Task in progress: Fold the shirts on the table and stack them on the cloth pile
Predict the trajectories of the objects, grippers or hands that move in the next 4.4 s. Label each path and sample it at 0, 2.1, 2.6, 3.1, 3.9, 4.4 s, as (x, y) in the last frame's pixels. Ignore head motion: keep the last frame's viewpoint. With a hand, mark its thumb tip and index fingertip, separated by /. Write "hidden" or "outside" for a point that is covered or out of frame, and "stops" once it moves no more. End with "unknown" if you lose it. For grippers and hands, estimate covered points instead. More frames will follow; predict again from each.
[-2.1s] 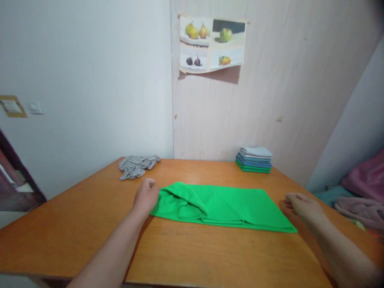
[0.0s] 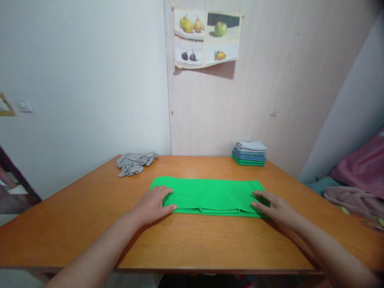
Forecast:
left hand: (174, 207)/(174, 194) (170, 162)/(168, 162) (179, 172)/(180, 173) (179, 170)/(175, 163) (185, 167)/(184, 164) (179, 176)/(176, 173)
right hand: (254, 203)/(252, 195) (240, 163)/(240, 160) (232, 173)/(233, 175) (236, 173)/(236, 169) (225, 170)/(225, 163) (246, 179)/(246, 176)

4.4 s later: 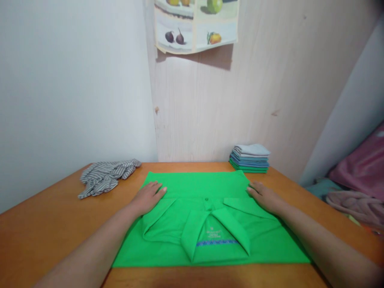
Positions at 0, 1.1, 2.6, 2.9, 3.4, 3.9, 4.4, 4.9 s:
green polo shirt: (204, 216) (195, 231) (195, 253) (198, 259) (198, 251) (201, 253) (204, 254) (204, 252)
left hand: (166, 191)/(163, 186) (119, 239)/(122, 226) (176, 268)/(184, 255) outside (175, 279)/(173, 283) outside/(176, 279) outside/(140, 270) outside/(124, 276)
right hand: (248, 191)/(247, 186) (258, 242)/(254, 222) (253, 263)/(236, 243) outside (255, 281)/(245, 277) (254, 278)/(245, 276) outside/(241, 280) outside/(240, 279)

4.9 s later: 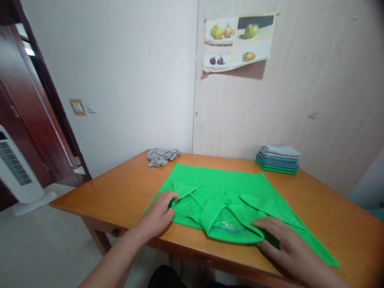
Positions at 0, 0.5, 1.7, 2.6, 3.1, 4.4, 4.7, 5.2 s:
left hand: (170, 211)/(180, 201) (175, 205)/(183, 203) (173, 207)/(180, 207) (180, 178)/(183, 176) (188, 163)/(189, 165) (189, 171)/(188, 168) (188, 170)/(187, 167) (184, 171)/(185, 167)
right hand: (259, 241)/(251, 227) (259, 239)/(251, 225) (261, 239)/(250, 226) (254, 185)/(251, 187) (239, 166)/(245, 172) (268, 184)/(272, 186) (270, 185)/(273, 185) (275, 194)/(270, 186)

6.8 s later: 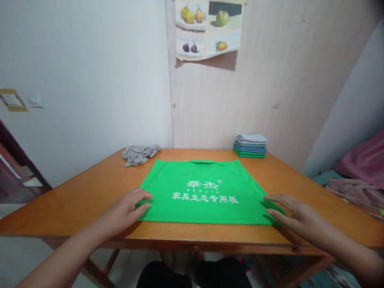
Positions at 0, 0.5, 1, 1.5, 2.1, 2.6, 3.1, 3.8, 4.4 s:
left hand: (150, 205)/(153, 201) (137, 216)/(138, 219) (148, 188)/(147, 192) (142, 186)/(137, 191) (169, 183)/(167, 175) (170, 197)/(164, 184) (175, 207)/(176, 191) unknown
right hand: (270, 212)/(263, 200) (278, 221)/(275, 224) (262, 191)/(262, 192) (261, 190)/(261, 189) (255, 182)/(250, 182) (250, 202)/(248, 190) (250, 212)/(245, 191) (228, 222)/(222, 199) (272, 227)/(263, 207)

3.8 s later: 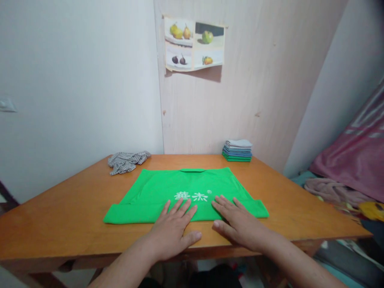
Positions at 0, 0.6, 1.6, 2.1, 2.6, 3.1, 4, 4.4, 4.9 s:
green polo shirt: (187, 194) (187, 194) (189, 196) (191, 186) (190, 179) stops
right hand: (217, 227)/(212, 204) (259, 229)/(251, 209) (261, 208)/(254, 206) (247, 177)/(245, 184) (233, 167)/(233, 171) (231, 174)/(231, 174) unknown

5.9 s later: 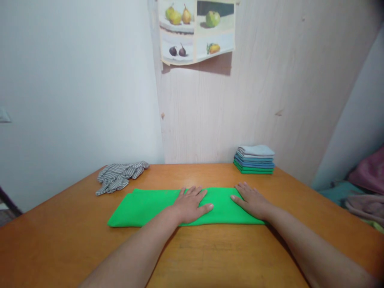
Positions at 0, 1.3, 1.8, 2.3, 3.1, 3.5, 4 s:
green polo shirt: (192, 206) (202, 223) (199, 227) stops
left hand: (212, 207)/(207, 192) (135, 212)/(140, 206) (132, 209)/(132, 207) unknown
right hand: (231, 197)/(236, 186) (195, 225)/(200, 204) (195, 226)/(199, 206) (194, 223)/(197, 203) unknown

